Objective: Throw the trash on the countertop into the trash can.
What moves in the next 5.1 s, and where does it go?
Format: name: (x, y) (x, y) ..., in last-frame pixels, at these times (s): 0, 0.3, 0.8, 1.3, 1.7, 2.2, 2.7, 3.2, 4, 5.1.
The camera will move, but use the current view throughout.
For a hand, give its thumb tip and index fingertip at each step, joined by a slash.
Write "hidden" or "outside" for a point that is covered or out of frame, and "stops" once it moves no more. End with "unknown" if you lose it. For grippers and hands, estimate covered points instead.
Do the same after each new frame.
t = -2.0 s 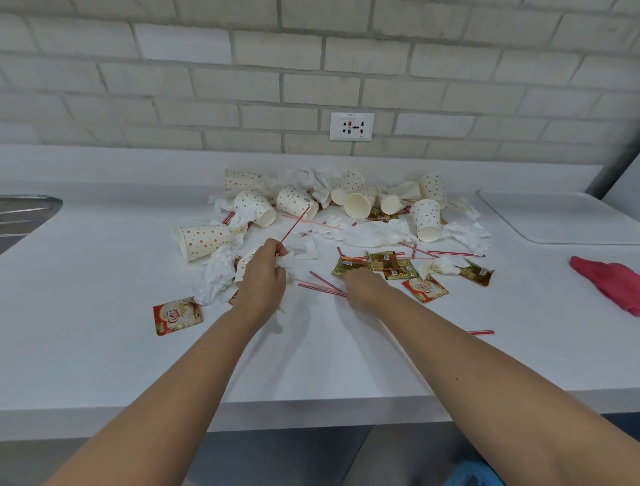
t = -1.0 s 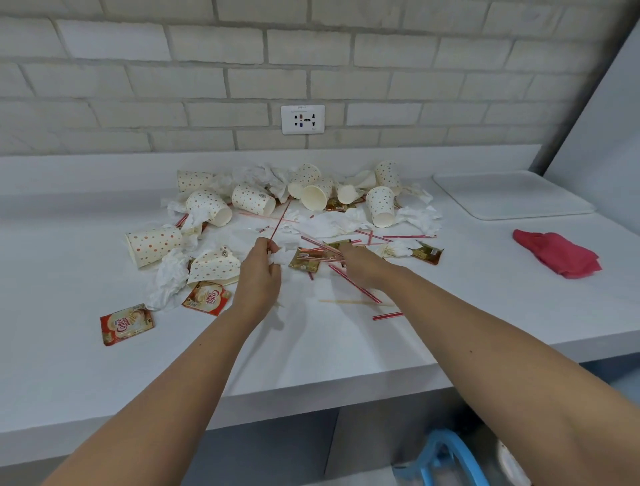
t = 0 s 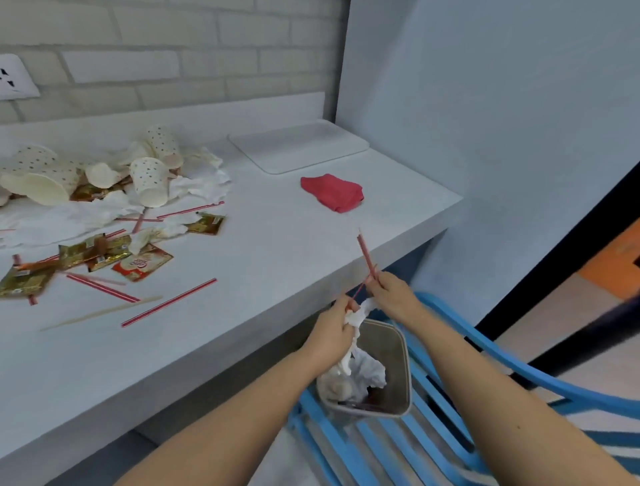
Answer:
red straw and white tissue: (355, 313) (368, 330) (359, 371) (359, 371) hidden hidden hidden hidden hidden hidden
bunch of red straws: (368, 259) (393, 299) hidden hidden hidden hidden hidden hidden hidden hidden
crushed dotted paper cup: outside outside outside outside outside outside outside outside outside (131, 249)
crumpled white tissue: outside outside outside outside outside outside outside outside outside (11, 291)
red creamer packet: outside outside outside outside outside outside outside outside outside (65, 309)
red creamer packet: outside outside outside outside outside outside outside outside outside (33, 323)
left hand: (347, 321)/(359, 310) (361, 339)/(367, 324) (366, 307)/(370, 291) (258, 241)/(265, 238) (17, 265)/(21, 255) outside outside outside outside (20, 300)/outside
right hand: (368, 277)/(370, 297) (385, 315)/(393, 326) (376, 320)/(374, 322) (270, 269)/(279, 284) (49, 287)/(65, 295) outside outside outside outside (154, 232)/(146, 224)

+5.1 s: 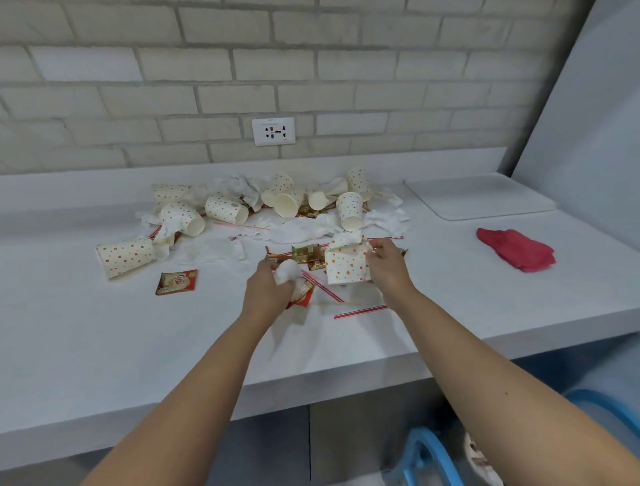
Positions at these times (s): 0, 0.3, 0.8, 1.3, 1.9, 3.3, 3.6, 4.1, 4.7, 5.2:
crushed dotted paper cup: (347, 261) (453, 275) (586, 414) (530, 461) (530, 461) hidden hidden hidden hidden hidden
crumpled white tissue: (287, 272) (423, 283) (546, 400) (531, 451) hidden hidden hidden hidden hidden hidden
red creamer packet: (298, 293) (424, 307) (546, 430) hidden hidden hidden hidden hidden hidden hidden
red creamer packet: (303, 298) (441, 313) (563, 441) hidden hidden hidden hidden hidden hidden hidden
gold sachet: (280, 265) (280, 265) (280, 265) (280, 265) (280, 265) (280, 265) (280, 265) (280, 265) (210, 265) (187, 285)
white plastic lid: hidden hidden hidden hidden hidden (214, 247) (214, 247) (207, 234) (155, 199) (90, 200)
left hand: (291, 279)/(277, 264) (420, 286)/(421, 284) (545, 411)/(541, 416) (564, 420)/(510, 373) (511, 291)/(514, 296) (196, 246)/(192, 242) (216, 246)/(193, 246) (205, 238)/(202, 238) (154, 204)/(150, 200) (89, 206)/(90, 204)
right hand: (372, 252)/(365, 245) (481, 276)/(471, 261) (635, 425)/(626, 402) (603, 430)/(596, 406) (537, 287)/(522, 293) (232, 255)/(240, 245) (243, 251)/(241, 249) (256, 249)/(268, 242) (205, 262)/(207, 255) (180, 284)/(196, 272)

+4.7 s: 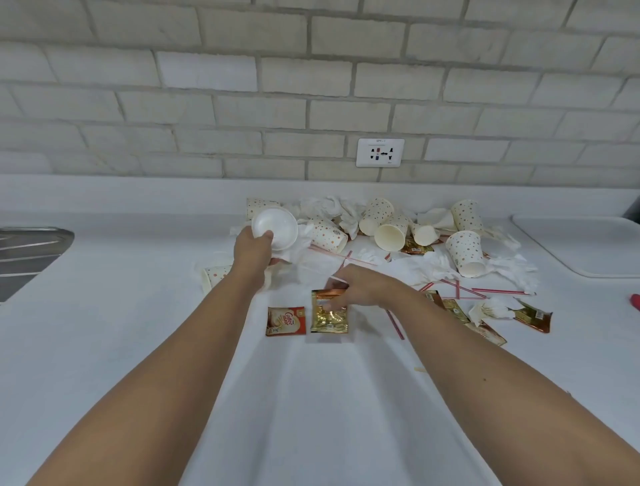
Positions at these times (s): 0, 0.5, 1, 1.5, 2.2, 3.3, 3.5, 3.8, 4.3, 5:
red creamer packet: (286, 321) (274, 320) (331, 305) (610, 328) hidden hidden hidden hidden hidden hidden
gold sachet: (330, 313) (291, 326) (341, 319) (627, 339) outside hidden hidden hidden hidden hidden
white plastic lid: (275, 228) (215, 227) (287, 230) (570, 272) outside outside hidden hidden hidden hidden
dotted paper cup: (217, 278) (217, 278) (217, 278) (217, 278) (217, 278) (217, 278) (217, 278) (217, 278) (217, 278) (241, 258)
left hand: (267, 231)/(259, 224) (207, 231)/(205, 226) (275, 234)/(271, 227) (523, 264)/(500, 248) outside outside outside (584, 345)/(578, 360) (312, 285)/(310, 280) (213, 255)/(192, 234)
right hand: (322, 307)/(321, 296) (284, 325)/(295, 308) (337, 312)/(345, 307) (618, 323)/(630, 322) outside outside outside (600, 376)/(589, 382) (381, 316)/(380, 324) (296, 277)/(294, 272)

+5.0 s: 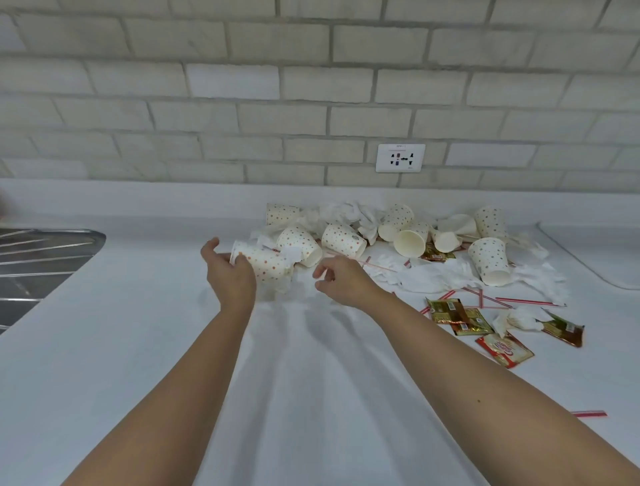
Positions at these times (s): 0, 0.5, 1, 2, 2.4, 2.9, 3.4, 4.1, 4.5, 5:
dotted paper cup: (262, 262) (338, 252) (387, 276) (506, 312) outside outside outside outside stops
dotted paper cup: (300, 246) (300, 246) (313, 252) (475, 270) outside outside outside outside stops
red striped straw: (589, 413) (589, 413) (589, 413) (589, 413) (589, 413) (589, 413) (589, 413) (589, 413) (589, 413) (596, 427)
left hand: (236, 258)/(216, 238) (329, 237)/(325, 222) (305, 232)/(290, 227) (481, 242)/(472, 261) outside outside outside outside outside (541, 393)/(546, 364)
right hand: (316, 282)/(314, 276) (330, 280)/(344, 243) (383, 293)/(400, 253) (528, 348)/(552, 296) outside outside outside outside outside (618, 431)/(591, 411)

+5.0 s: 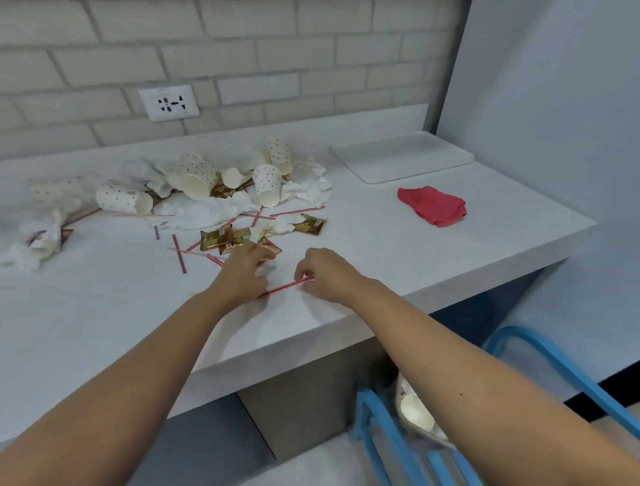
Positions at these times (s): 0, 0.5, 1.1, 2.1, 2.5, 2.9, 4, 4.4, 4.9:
red striped straw: (290, 286) (265, 284) hidden (383, 205) (493, 246) (502, 314) hidden hidden hidden
red straws and wooden stirrer: (237, 273) (247, 278) (258, 276) (347, 177) (448, 251) (431, 347) (428, 403) stops
red creamer packet: (256, 252) (256, 252) (256, 252) (360, 223) (463, 283) (438, 399) stops
left hand: (265, 276)/(274, 254) (226, 270)/(228, 272) (223, 272)/(235, 262) (323, 185)/(331, 185) (448, 256)/(465, 263) (449, 327)/(458, 319) (358, 231)/(364, 225) (247, 233)/(252, 223) (242, 236)/(243, 224)
right hand: (304, 283)/(295, 276) (284, 278)/(285, 283) (259, 236)/(275, 240) (342, 209)/(351, 213) (457, 270)/(463, 274) (484, 331)/(488, 333) (380, 242)/(380, 253) (288, 231)/(291, 221) (270, 230)/(269, 224)

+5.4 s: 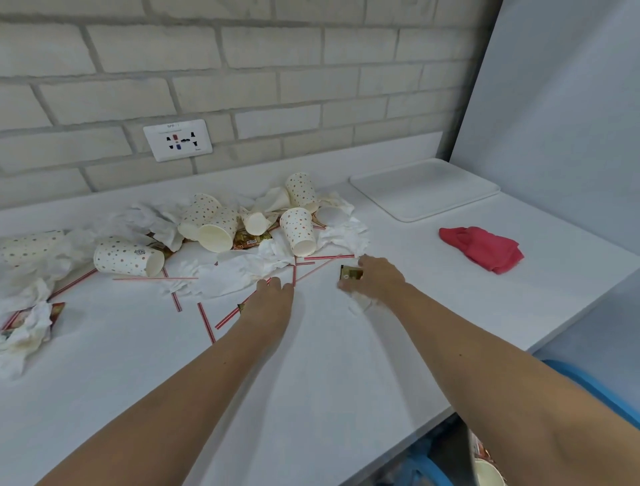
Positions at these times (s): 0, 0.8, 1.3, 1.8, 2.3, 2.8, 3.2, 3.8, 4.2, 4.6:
bunch of gold sachets: (246, 307) (346, 241) (452, 318) (560, 397) (551, 459) (551, 459) (551, 459) hidden hidden hidden
small stained tissue: (362, 301) (441, 298) (585, 342) (585, 458) (551, 472) hidden hidden hidden hidden hidden
gold sachet: (351, 273) (438, 266) (595, 301) (585, 420) hidden hidden hidden hidden hidden hidden
dotted paper cup: (218, 233) (218, 233) (218, 233) (218, 233) (218, 233) (218, 233) (218, 233) (218, 233) (218, 233) (225, 222)
left hand: (275, 307)/(284, 283) (327, 261)/(346, 248) (560, 312)/(576, 306) (547, 401)/(559, 395) (529, 410)/(539, 398) (549, 386)/(559, 371) (571, 332)/(568, 318) (339, 270)/(345, 254) (249, 243)/(251, 235) (228, 226)/(225, 218)
right hand: (340, 279)/(360, 272) (434, 267)/(447, 279) (577, 300)/(594, 320) (586, 425)/(591, 436) (566, 442)/(566, 434) (565, 411)/(553, 406) (552, 344)/(548, 348) (370, 282)/(371, 284) (307, 241)/(317, 221) (284, 235)/(308, 206)

